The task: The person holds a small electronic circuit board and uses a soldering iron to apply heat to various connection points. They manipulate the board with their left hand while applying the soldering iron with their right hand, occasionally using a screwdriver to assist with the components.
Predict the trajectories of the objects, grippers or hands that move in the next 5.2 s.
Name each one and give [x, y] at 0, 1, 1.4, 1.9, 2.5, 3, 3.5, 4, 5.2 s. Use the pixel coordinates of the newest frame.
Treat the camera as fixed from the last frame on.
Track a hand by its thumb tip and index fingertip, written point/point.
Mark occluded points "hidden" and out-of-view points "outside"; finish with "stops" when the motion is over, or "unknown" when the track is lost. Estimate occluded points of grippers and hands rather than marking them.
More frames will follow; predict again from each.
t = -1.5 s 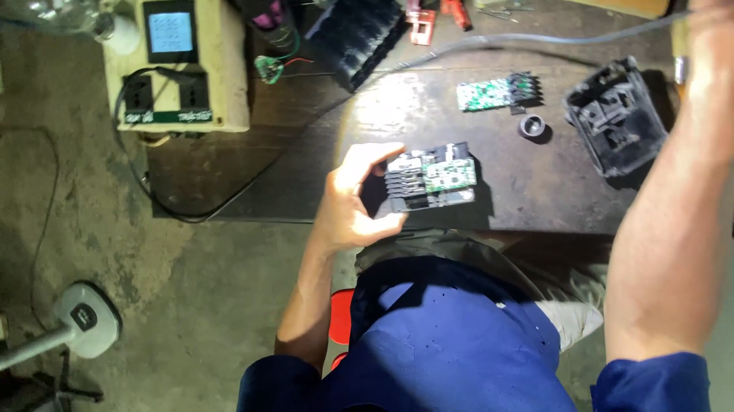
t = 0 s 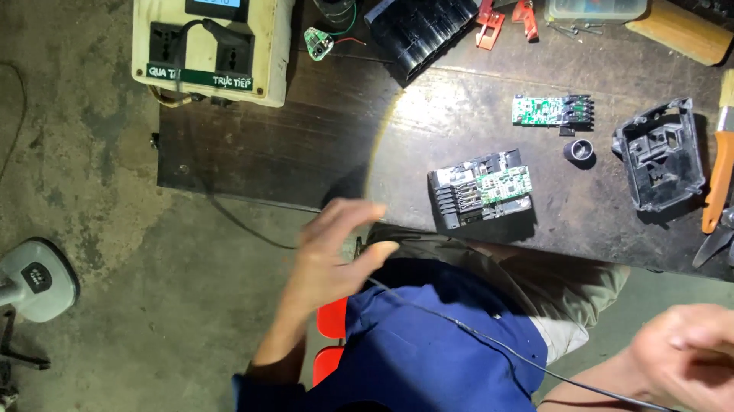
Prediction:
blue-handled soldering iron: hidden [582, 299] [562, 286] [565, 287] [557, 289] [554, 291] [555, 293] [559, 291] [572, 283]
left hand: [393, 242]/[383, 212] [507, 225]/[477, 174] [500, 221]/[482, 211] [503, 218]/[487, 209] [501, 217]/[486, 211] [499, 216]/[486, 213] [498, 217]/[484, 214] [497, 215]/[484, 215] [498, 214]/[491, 217]
right hand: [729, 353]/[703, 360] [608, 328]/[604, 319] [577, 307]/[579, 304] [576, 307]/[578, 299] [553, 304]/[574, 308] [551, 310]/[567, 311] [551, 303]/[574, 310] [586, 306]/[573, 295] [597, 287]/[569, 285]

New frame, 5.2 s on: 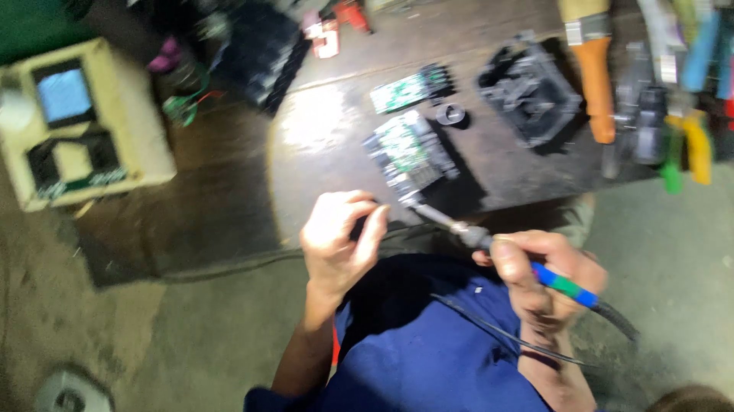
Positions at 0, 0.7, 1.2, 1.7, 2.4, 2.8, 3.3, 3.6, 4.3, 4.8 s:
blue-handled soldering iron: [484, 241] [501, 248] [501, 246] [507, 252] [480, 248] [493, 237] [488, 238] [489, 236] [489, 237] [496, 229]
yellow screwdriver: hidden outside outside outside [587, 98] [418, 187] [320, 253] [337, 249] [345, 252] [348, 254]
left hand: [382, 206]/[376, 211] [595, 127]/[597, 125] [663, 96]/[646, 103] [659, 42]/[670, 33] outside [397, 197]/[382, 173] [295, 269]/[288, 258] [331, 262]/[315, 258] [342, 267]/[326, 259] [343, 270]/[328, 259]
right hand: [502, 239]/[486, 244] [508, 248]/[509, 257] [505, 248]/[510, 267] [504, 248]/[520, 252] [469, 268]/[488, 276] [515, 234]/[508, 234] [510, 230]/[506, 231] [514, 226]/[503, 230] [514, 231]/[506, 232] [517, 225]/[508, 219]

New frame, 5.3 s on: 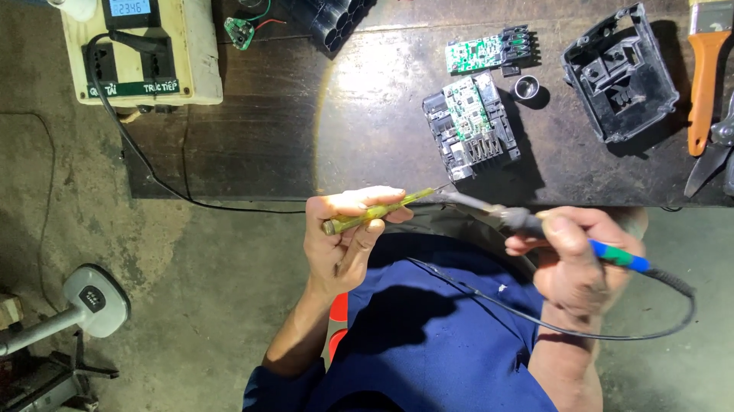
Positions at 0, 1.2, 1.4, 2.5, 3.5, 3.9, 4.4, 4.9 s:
blue-handled soldering iron: [524, 221] [542, 221] [542, 218] [497, 239] [494, 241] [496, 240] [505, 234] [504, 231]
yellow screwdriver: [380, 211] [379, 216] [424, 204] [416, 215] [399, 188] [392, 191] [363, 210] [366, 207]
left hand: [372, 224]/[360, 212] [389, 213]/[391, 195] [431, 212]/[439, 197] [422, 218]/[428, 199] [421, 184]/[406, 208] [414, 182]/[414, 203] [388, 202]/[388, 199] [391, 201]/[391, 201]
right hand: [556, 217]/[543, 214] [575, 211]/[557, 213] [570, 210]/[562, 205] [521, 258]/[524, 284] [514, 251]/[520, 250] [515, 250]/[517, 249] [539, 231]/[520, 232] [543, 233]/[514, 240]

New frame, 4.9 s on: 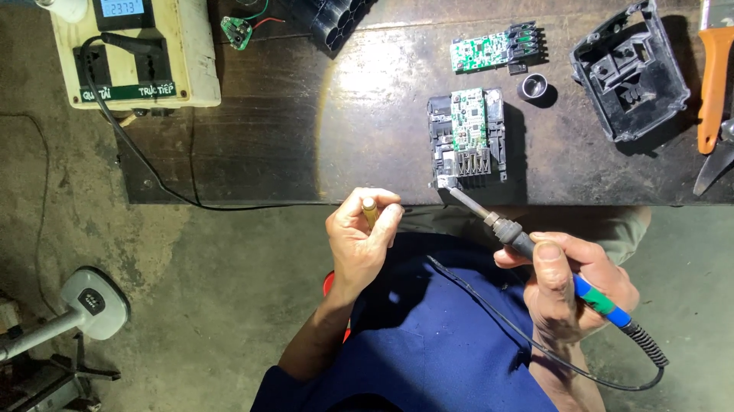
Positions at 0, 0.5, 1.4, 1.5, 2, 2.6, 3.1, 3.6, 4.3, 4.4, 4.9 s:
battery pack with green circuit board: [467, 136] [467, 136] [467, 136] [467, 136] [467, 136] [467, 136] [467, 136] [467, 136] [469, 139] [469, 140] [437, 144]
blue-handled soldering iron: [513, 236] [510, 236] [514, 236] [518, 237] [514, 236] [521, 238] [513, 239] [650, 259] [559, 176] [561, 176] [534, 155]
yellow screwdriver: [372, 213] [372, 213] [371, 213] [372, 212] [371, 213] [372, 214] [369, 213] [312, 175] [410, 104] [410, 111] [336, 162]
left hand: [396, 206]/[397, 206] [396, 204]/[396, 205] [395, 203]/[396, 204] [396, 203]/[397, 206] [395, 203]/[397, 204] [395, 202]/[397, 204] [394, 204]/[395, 205] [327, 171]/[346, 157] [410, 126]/[434, 103] [410, 130]/[435, 104] [355, 167]/[364, 159]
right hand: [554, 238]/[523, 244] [553, 238]/[522, 243] [552, 238]/[519, 246] [553, 240]/[524, 247] [551, 238]/[518, 239] [557, 236]/[519, 241] [550, 244]/[519, 243] [695, 321]/[659, 279] [512, 212]/[553, 202] [510, 212]/[551, 202] [491, 200]/[528, 181]

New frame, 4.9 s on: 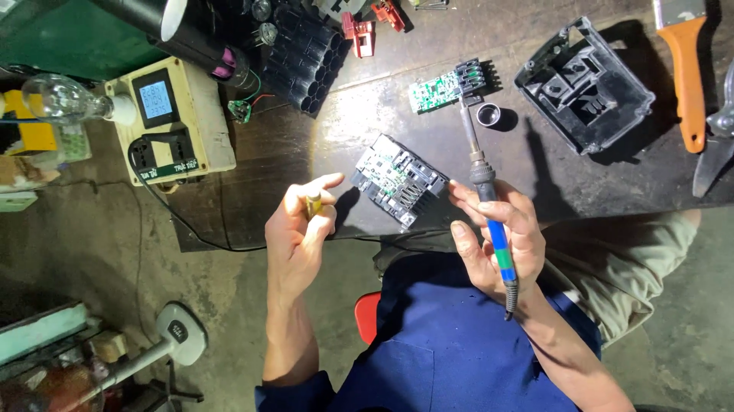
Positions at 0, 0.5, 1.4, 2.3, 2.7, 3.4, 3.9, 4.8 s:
battery pack with green circuit board: [399, 181] [401, 176] [403, 173] [407, 168] [408, 168] [405, 175] stops
blue-handled soldering iron: [485, 182] [491, 170] [521, 232] [552, 230] [499, 268] [471, 279] [466, 275] [452, 278]
yellow screwdriver: [314, 207] [330, 175] [302, 189] stops
left hand: [329, 211]/[334, 203] [335, 181]/[328, 162] [411, 219]/[377, 136] [435, 209]/[364, 139] [433, 211]/[363, 141] [435, 200]/[355, 165] [441, 195]/[354, 167] [444, 193]/[352, 170]
right hand: [455, 227]/[481, 207] [467, 215]/[489, 198] [530, 235]/[546, 228] [562, 237]/[574, 228] [496, 290]/[520, 277] [461, 297]/[478, 294] [455, 296]/[472, 291] [444, 288]/[446, 292]

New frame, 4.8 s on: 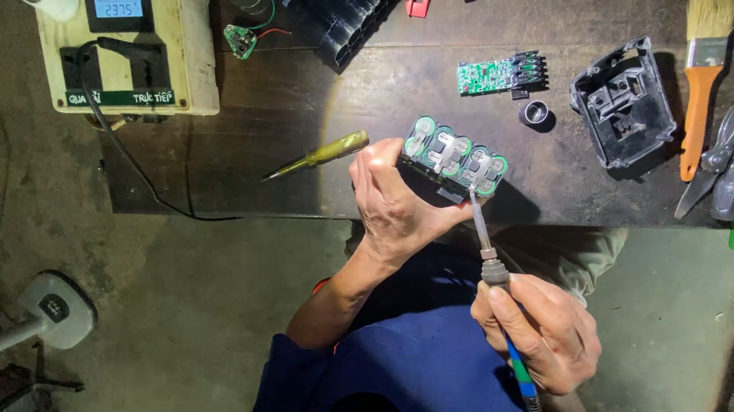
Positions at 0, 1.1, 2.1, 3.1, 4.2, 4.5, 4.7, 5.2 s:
blue-handled soldering iron: [495, 275] [504, 272] [499, 272] [496, 273] [510, 270] [498, 285] [495, 278] [496, 277]
right hand: [481, 284]/[492, 289] [490, 281]/[506, 288] [482, 283]/[500, 289] [485, 282]/[499, 292] [495, 276]/[500, 288] [486, 291]/[496, 306] [477, 293]/[494, 300] [479, 287]/[493, 296]

